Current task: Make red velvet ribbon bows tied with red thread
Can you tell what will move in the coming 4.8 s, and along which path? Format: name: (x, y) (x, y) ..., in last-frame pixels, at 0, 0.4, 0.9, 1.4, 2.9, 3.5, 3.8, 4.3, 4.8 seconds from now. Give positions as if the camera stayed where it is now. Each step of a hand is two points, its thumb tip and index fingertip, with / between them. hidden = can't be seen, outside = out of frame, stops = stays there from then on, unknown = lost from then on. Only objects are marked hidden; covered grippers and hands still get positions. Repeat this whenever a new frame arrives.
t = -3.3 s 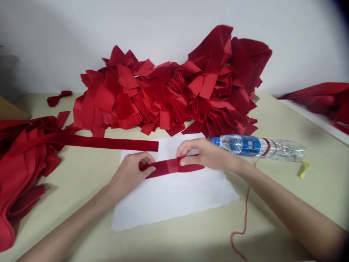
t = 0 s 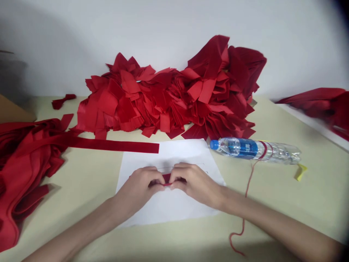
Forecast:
left hand: (163, 183)/(163, 191) (163, 176)/(163, 182) (160, 171)/(159, 179) (156, 180)/(160, 183) (162, 176)/(161, 182) (161, 188)/(160, 193) (160, 195)/(162, 195) (165, 184)/(160, 192) (164, 177)/(161, 185)
right hand: (171, 183)/(173, 186) (170, 175)/(169, 178) (169, 173)/(168, 175) (171, 174)/(170, 175) (171, 175)/(169, 177) (174, 183)/(177, 186) (176, 189)/(178, 189) (172, 183)/(176, 184) (170, 180)/(172, 178)

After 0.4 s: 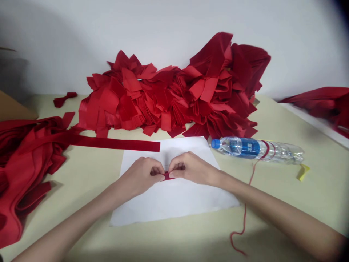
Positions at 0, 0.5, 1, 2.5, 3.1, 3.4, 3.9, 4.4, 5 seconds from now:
red velvet ribbon (bow piece): (166, 175) (166, 175) (167, 175) (166, 177) (169, 181) (168, 183) (168, 182) (167, 179) (164, 175)
left hand: (164, 175)/(164, 181) (161, 170)/(160, 178) (157, 179)/(161, 182) (163, 174)/(162, 181) (162, 187)/(161, 191) (161, 194)/(163, 194) (166, 183)/(161, 191) (165, 176)/(162, 184) (166, 171)/(167, 177)
right hand: (171, 174)/(170, 177) (170, 172)/(169, 174) (172, 173)/(171, 174) (172, 174)/(170, 176) (175, 182)/(178, 185) (177, 188)/(179, 188) (173, 182)/(177, 183) (171, 179)/(173, 177) (181, 155)/(174, 147)

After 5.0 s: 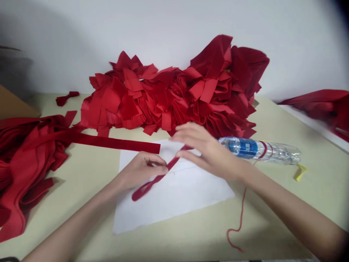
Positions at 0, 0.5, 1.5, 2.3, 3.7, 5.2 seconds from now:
red thread: (242, 210) (242, 210) (244, 198) (216, 159) (220, 160) (218, 163)
left hand: (166, 169)/(167, 175) (162, 165)/(164, 172) (170, 174)/(171, 178) (171, 167)/(176, 170) (167, 169)/(172, 172) (170, 167)/(168, 169)
right hand: (179, 153)/(173, 146) (172, 156)/(167, 161) (233, 228)/(233, 244) (172, 167)/(171, 163) (171, 165)/(170, 174) (173, 167)/(173, 170)

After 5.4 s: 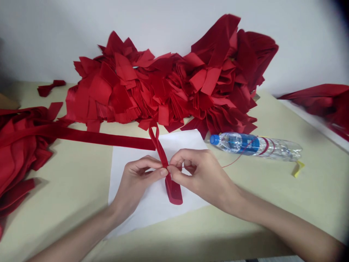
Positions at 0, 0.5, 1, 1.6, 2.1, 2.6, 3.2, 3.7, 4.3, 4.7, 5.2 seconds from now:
red velvet ribbon (bow piece): (167, 170) (170, 173) (168, 173) (165, 175) (184, 231) (174, 189) (162, 185) (181, 227) (166, 184) (181, 227) (165, 171)
red thread: (227, 165) (229, 166) (235, 158) (174, 169) (220, 158) (230, 156) (176, 181) (217, 157) (176, 183) (212, 158) (173, 169)
left hand: (168, 170)/(166, 171) (170, 177)/(170, 173) (168, 171)/(173, 170) (167, 173)/(170, 175) (185, 225)/(184, 231) (174, 187)/(178, 193) (165, 180)/(167, 184) (181, 221)/(181, 222) (166, 181)/(170, 186) (180, 224)/(177, 222) (166, 166)/(169, 171)
right hand: (173, 168)/(173, 172) (175, 172)/(175, 176) (177, 165)/(177, 174) (178, 164)/(180, 171) (176, 201)/(176, 207) (198, 183)/(187, 195) (181, 173)/(182, 183) (180, 195)/(178, 207) (184, 172)/(178, 185) (181, 194)/(177, 206) (193, 164)/(181, 172)

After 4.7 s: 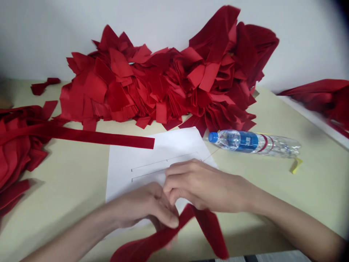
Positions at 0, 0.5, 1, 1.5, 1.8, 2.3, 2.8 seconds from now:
red velvet ribbon (bow piece): (178, 226) (162, 170) (171, 214) (168, 174) (164, 174) (166, 171) (172, 183)
red thread: (210, 156) (170, 168) (172, 183) (173, 178) (173, 169) (216, 149) (211, 153)
clear plastic bottle with blue label: (256, 143) (256, 143) (256, 143) (265, 155) (276, 170) (279, 175) (275, 177)
left hand: (177, 223)/(174, 221) (163, 165)/(166, 170) (171, 206)/(173, 211) (170, 175)/(170, 179) (164, 171)/(167, 175) (166, 170)/(171, 169) (174, 181)/(183, 183)
right hand: (179, 193)/(174, 205) (190, 163)/(179, 170) (177, 173)/(176, 182) (180, 176)/(178, 184) (181, 166)/(178, 171) (211, 150)/(212, 159) (200, 175)/(171, 120)

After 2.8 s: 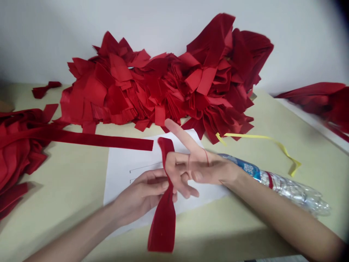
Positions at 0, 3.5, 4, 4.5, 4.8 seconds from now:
red velvet ribbon (bow piece): (170, 186) (157, 169) (159, 171) (159, 169) (164, 172)
red thread: (206, 157) (243, 141) (244, 142) stops
clear plastic bottle with blue label: (267, 180) (262, 176) stops
left hand: (172, 184)/(180, 186) (155, 169)/(155, 164) (156, 172)/(158, 166) (157, 170)/(158, 166) (163, 176)/(163, 165)
right hand: (195, 178)/(168, 124) (232, 127)/(225, 110) unknown

